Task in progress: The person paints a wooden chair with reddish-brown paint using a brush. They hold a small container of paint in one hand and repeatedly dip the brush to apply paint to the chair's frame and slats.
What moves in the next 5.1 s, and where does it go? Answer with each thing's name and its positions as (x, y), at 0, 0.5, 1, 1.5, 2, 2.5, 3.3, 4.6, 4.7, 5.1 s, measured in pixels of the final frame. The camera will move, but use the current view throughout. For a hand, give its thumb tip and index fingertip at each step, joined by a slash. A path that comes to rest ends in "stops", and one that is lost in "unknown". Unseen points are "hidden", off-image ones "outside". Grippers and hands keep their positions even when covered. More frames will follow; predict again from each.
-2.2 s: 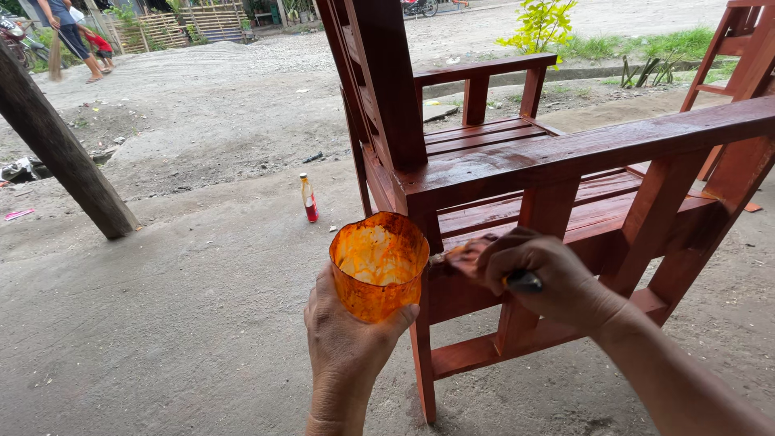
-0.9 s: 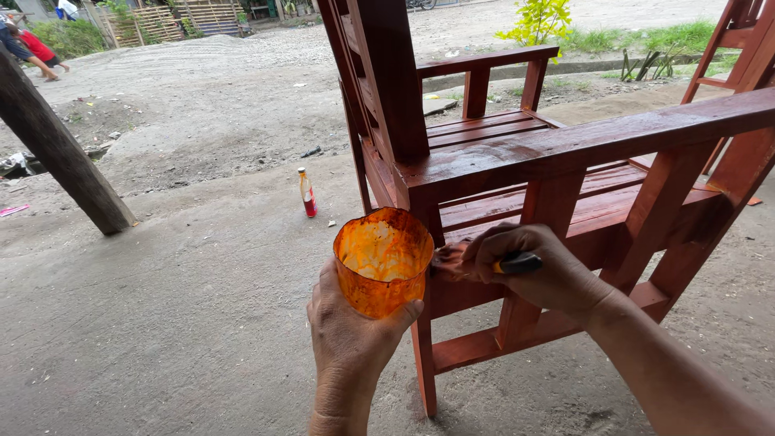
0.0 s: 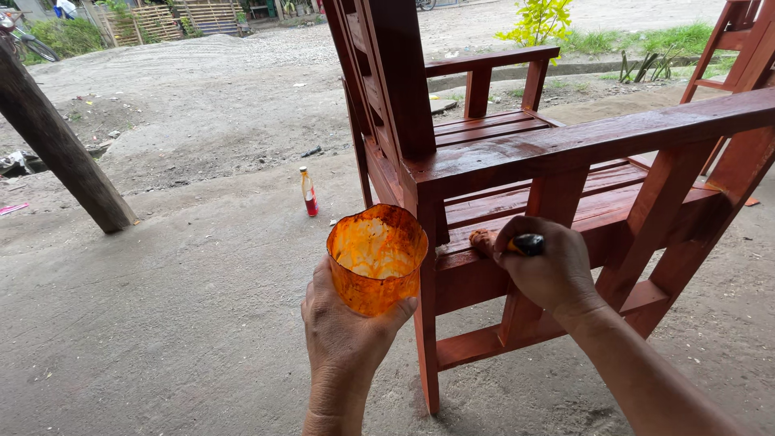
orange plastic paint container: (377, 259) (385, 267) (345, 272) (360, 283) (357, 291) (376, 295) (445, 339) (487, 287) (478, 284) (460, 280)
paintbrush with black and yellow handle: (504, 245) (538, 284) (483, 268) (454, 388) (480, 312) (462, 369) (504, 327) (641, 246) (637, 229) (565, 283)
left hand: (415, 301)/(345, 251) (420, 309)/(354, 259) (392, 302)/(326, 275) (403, 315)/(332, 281) (403, 315)/(324, 285) (411, 332)/(342, 291) (460, 364)/(418, 291) (525, 316)/(471, 272) (519, 312)/(463, 273) (505, 303)/(448, 275)
right hand: (497, 254)/(501, 247) (524, 286)/(532, 288) (473, 292)/(483, 302) (450, 416)/(458, 415) (474, 320)/(475, 330) (459, 384)/(464, 395) (497, 362)/(501, 348) (638, 279)/(648, 274) (625, 255)/(639, 254) (568, 306)/(565, 305)

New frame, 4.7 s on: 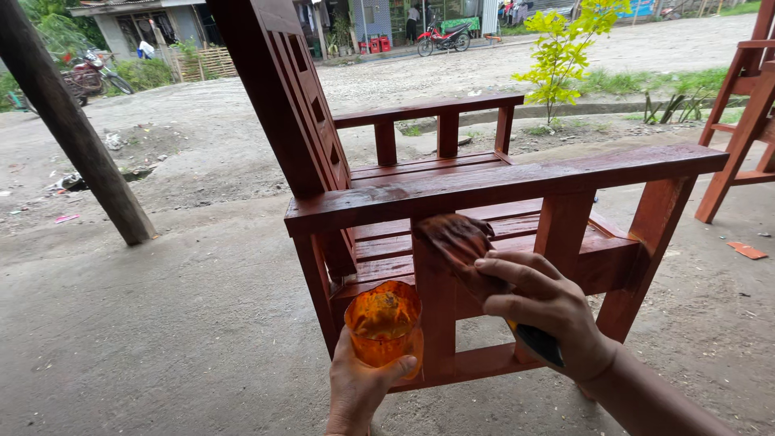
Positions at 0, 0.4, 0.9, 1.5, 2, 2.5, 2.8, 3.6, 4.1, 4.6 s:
orange plastic paint container: (384, 325) (365, 320) (353, 333) (358, 339) (370, 336) (391, 322) (395, 308) (393, 301) (390, 298) (401, 308)
paintbrush with black and yellow handle: (494, 287) (469, 331) (472, 306) (457, 364) (453, 368) (476, 329) (499, 253) (505, 260) (514, 251) (509, 354)
left hand: (414, 356)/(377, 313) (401, 345)/(359, 313) (388, 357)/(342, 327) (392, 364)/(347, 333) (405, 364)/(360, 331) (427, 351)/(377, 313) (427, 337)/(368, 300) (432, 326)/(374, 289) (430, 323)/(372, 290) (437, 336)/(380, 301)
right hand: (485, 310)/(491, 310) (469, 354)/(466, 352) (467, 317)/(468, 318) (459, 374)/(459, 373) (453, 374)/(457, 375) (469, 335)/(465, 340) (494, 267)/(492, 258) (492, 273)/(501, 271) (504, 259)/(516, 256) (498, 352)/(508, 348)

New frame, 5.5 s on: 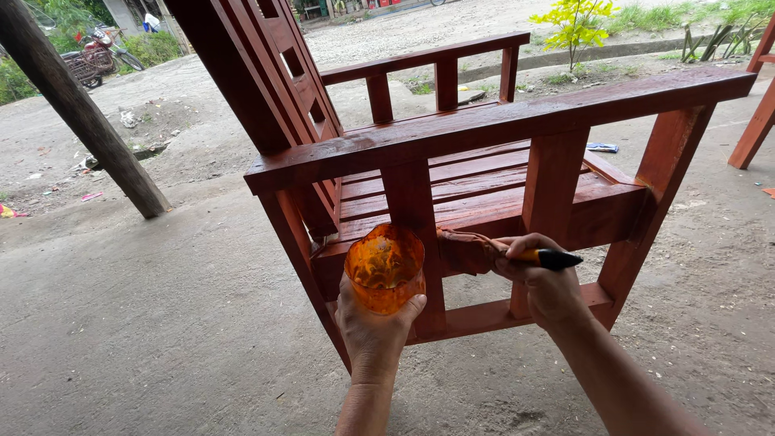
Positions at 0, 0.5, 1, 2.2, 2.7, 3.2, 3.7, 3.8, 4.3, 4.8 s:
orange plastic paint container: (385, 269) (385, 267) (395, 271) (388, 279) (388, 282) (392, 280) (392, 278) (389, 281) stops
paintbrush with black and yellow handle: (503, 254) (507, 270) (502, 297) (482, 317) (483, 314) (494, 314) (487, 321) (482, 323) (507, 314) (503, 314)
left hand: (422, 299)/(362, 264) (424, 295)/(365, 259) (430, 300)/(369, 264) (424, 312)/(358, 269) (425, 314)/(358, 274) (429, 311)/(363, 271) (429, 308)/(363, 268) (427, 311)/(361, 272) (428, 311)/(360, 272) (424, 319)/(358, 274)
right hand: (499, 260)/(508, 255) (508, 268)/(516, 264) (500, 294)/(512, 292) (469, 307)/(478, 305) (470, 304)/(477, 303) (479, 309)/(484, 305) (487, 321)/(479, 325) (475, 321)/(467, 325) (496, 313)/(497, 316) (494, 309)/(499, 307)

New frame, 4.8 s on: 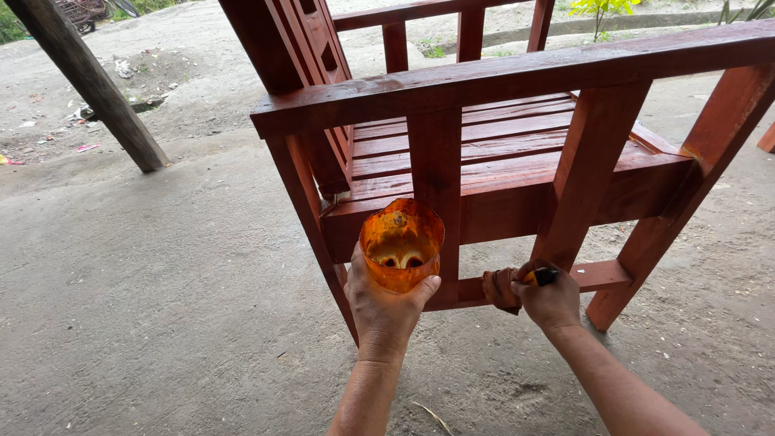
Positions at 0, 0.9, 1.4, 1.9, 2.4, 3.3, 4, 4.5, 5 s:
orange plastic paint container: (401, 245) (403, 244) (400, 249) (400, 251) (401, 251) (417, 278) (464, 316) (464, 295) (454, 292)
paintbrush with black and yellow handle: (517, 283) (505, 295) (505, 292) (508, 287) (505, 285) (532, 254) (474, 313) (491, 297) (585, 246)
left hand: (437, 283)/(368, 232) (441, 280)/(374, 230) (437, 283)/(369, 237) (438, 285)/(371, 243) (439, 285)/(377, 242) (449, 310)/(389, 263) (489, 333)/(445, 267) (497, 332)/(450, 261) (477, 329)/(430, 269)
right hand: (508, 278)/(513, 276) (496, 287)/(504, 283) (499, 280)/(507, 277) (501, 277)/(508, 271) (490, 268)/(498, 267) (527, 252)/(532, 246) (474, 332)/(467, 324) (483, 317)/(485, 305) (586, 252)/(596, 248)

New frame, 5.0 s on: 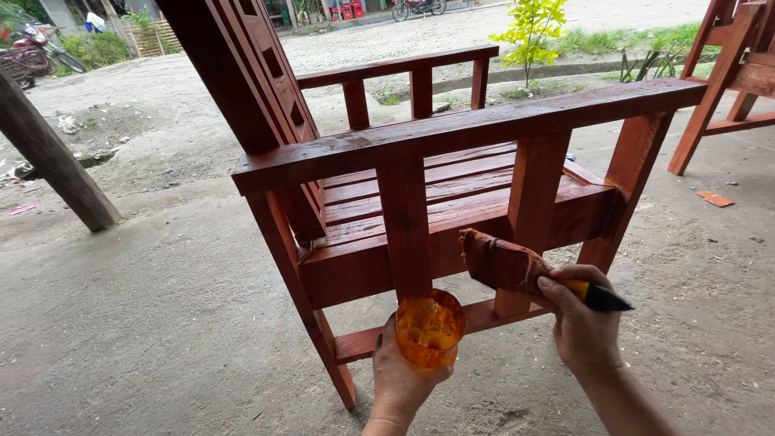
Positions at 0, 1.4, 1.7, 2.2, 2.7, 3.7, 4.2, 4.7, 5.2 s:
orange plastic paint container: (429, 329) (411, 323) (410, 321) (407, 320) (402, 313) (405, 315) (395, 312) (402, 302) (402, 295)
paintbrush with black and yellow handle: (539, 275) (505, 296) (508, 259) (503, 297) (488, 281) (485, 306) (490, 281) (492, 263) (510, 206)
left hand: (454, 364)/(404, 310) (443, 350)/(391, 301) (441, 346)/(389, 298) (439, 347)/(388, 298) (435, 334)/(385, 292) (440, 341)/(390, 295) (431, 333)/(384, 296) (439, 322)/(383, 285) (438, 323)/(381, 270)
right hand: (541, 280)/(548, 276) (489, 303)/(494, 305) (491, 268)/(496, 275) (485, 303)/(490, 302) (482, 295)/(486, 291) (478, 315)/(478, 317) (496, 291)/(502, 289) (491, 280)/(495, 282) (506, 208)/(508, 199)

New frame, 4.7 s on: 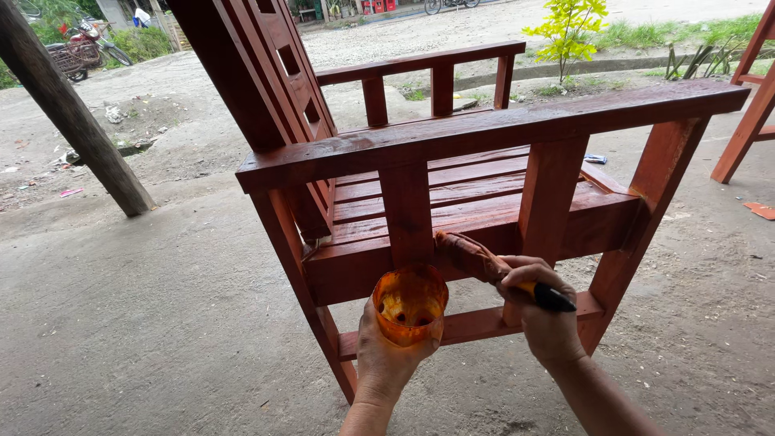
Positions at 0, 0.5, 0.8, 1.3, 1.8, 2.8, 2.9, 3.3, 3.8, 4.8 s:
orange plastic paint container: (409, 305) (410, 298) (424, 282) (461, 279) (473, 303) (460, 289) (461, 289) (468, 286) (469, 285) (470, 279)
paintbrush with black and yellow handle: (503, 271) (523, 215) (496, 201) (535, 273) (541, 270) (541, 306) (547, 282) (550, 271) (554, 224) (549, 219)
left hand: (445, 327)/(392, 287) (444, 328)/(389, 272) (454, 313)/(400, 258) (494, 309)/(438, 260) (491, 338)/(460, 291) (477, 332)/(433, 263) (482, 325)/(434, 267) (493, 319)/(444, 269) (489, 326)/(449, 274) (489, 319)/(451, 270)
right hand: (502, 289)/(504, 291) (518, 216)/(521, 207) (486, 199)/(492, 192) (523, 288)/(528, 287) (531, 281)/(538, 279) (525, 305)/(530, 307) (534, 293)/(539, 294) (537, 277)/(543, 277) (542, 222)/(551, 222) (538, 246)/(537, 246)

